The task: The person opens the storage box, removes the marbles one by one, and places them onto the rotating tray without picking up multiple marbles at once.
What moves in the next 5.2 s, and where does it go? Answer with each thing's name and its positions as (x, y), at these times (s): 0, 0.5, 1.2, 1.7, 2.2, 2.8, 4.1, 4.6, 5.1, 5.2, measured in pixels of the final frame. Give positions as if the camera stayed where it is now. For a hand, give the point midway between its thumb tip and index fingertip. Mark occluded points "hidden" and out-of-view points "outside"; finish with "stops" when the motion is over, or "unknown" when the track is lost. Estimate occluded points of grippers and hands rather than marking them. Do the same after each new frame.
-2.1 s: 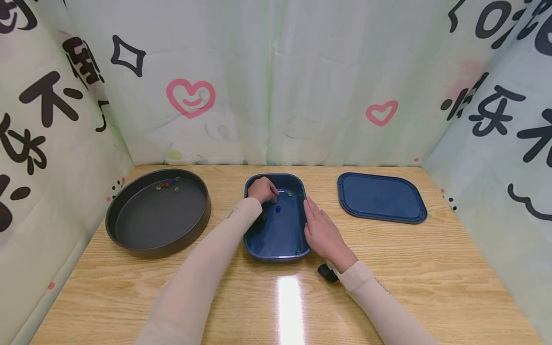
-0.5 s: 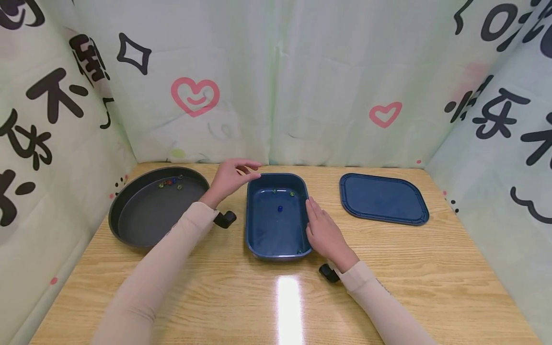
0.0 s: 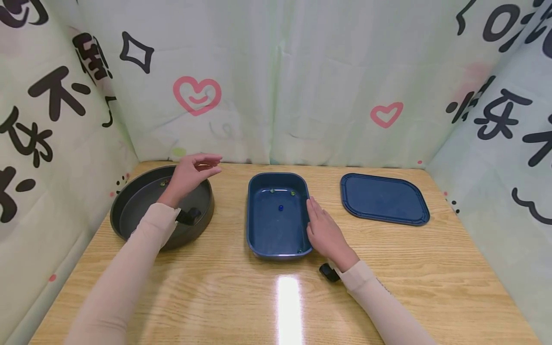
green glass marble: (181, 185) (181, 185) hidden hidden (181, 187) (179, 186) (226, 175) (260, 189) (283, 196) (284, 197)
left hand: (231, 164) (199, 169) (190, 181) (190, 185) (191, 187) (190, 185) (235, 176) (268, 189) (291, 198) (292, 198)

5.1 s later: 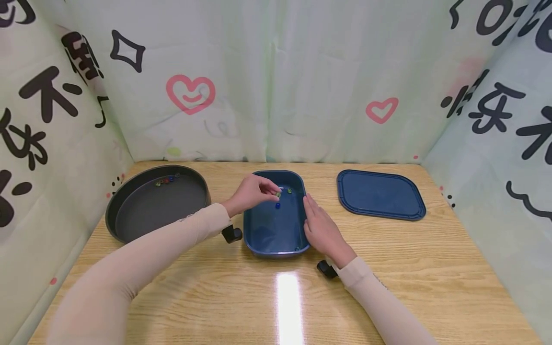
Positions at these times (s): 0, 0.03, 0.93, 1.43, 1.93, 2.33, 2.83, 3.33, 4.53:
green glass marble: (279, 195) (279, 196) (290, 201) (287, 213) (286, 215) (293, 221) stops
left hand: (287, 196) (288, 196) (300, 201) (297, 212) (295, 215) (296, 210) (290, 197) (274, 188) (190, 157)

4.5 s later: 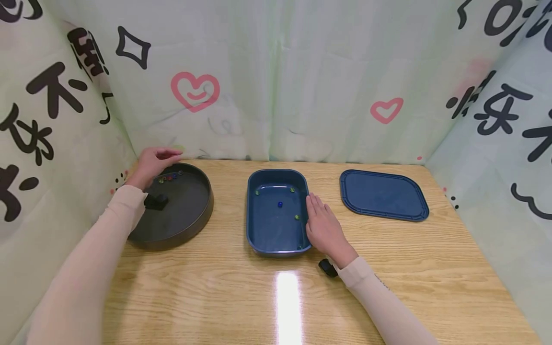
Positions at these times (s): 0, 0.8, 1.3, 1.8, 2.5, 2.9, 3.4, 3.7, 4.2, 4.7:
yellow-green glass marble: (161, 180) (161, 180) (161, 180) (161, 180) (165, 181) (165, 182) (163, 177) (165, 171) (180, 163) (203, 157)
left hand: (194, 155) (174, 166) (171, 173) (172, 177) (174, 181) (175, 181) (172, 177) (175, 171) (190, 163) (213, 158)

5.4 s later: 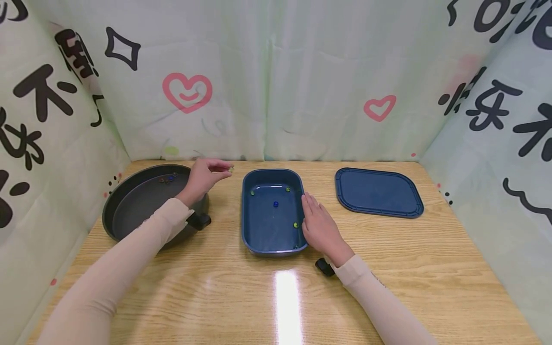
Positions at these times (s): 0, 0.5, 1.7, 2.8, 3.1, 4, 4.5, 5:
yellow-green glass marble: (231, 170) (254, 178) (291, 196) (290, 203) stops
left hand: (241, 169) (262, 178) (300, 195) (295, 198) (293, 193) (285, 183) (251, 166) (210, 156)

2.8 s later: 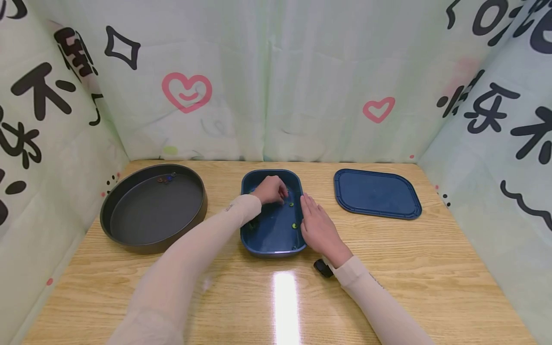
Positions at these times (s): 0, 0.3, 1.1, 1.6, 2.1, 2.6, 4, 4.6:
left hand: (293, 199) (292, 194) (284, 184) (250, 167) (209, 156) (181, 159) (178, 174) (178, 178)

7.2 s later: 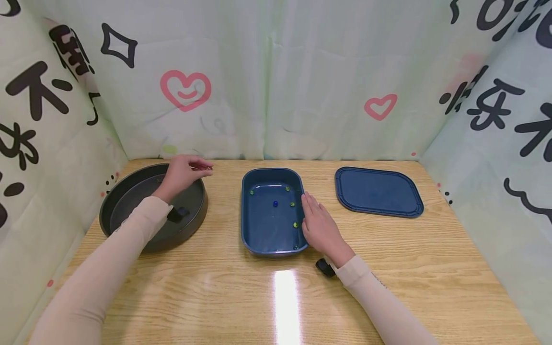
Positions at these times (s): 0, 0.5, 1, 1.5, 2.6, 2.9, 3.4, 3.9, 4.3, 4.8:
red glass marble: (211, 169) (241, 174) (265, 176) (278, 177) (282, 187) (281, 192) (279, 195) hidden hidden hidden
left hand: (222, 169) (251, 174) (273, 177) (286, 176) (291, 186) (291, 191) (289, 194) (286, 191) (288, 184) (285, 177)

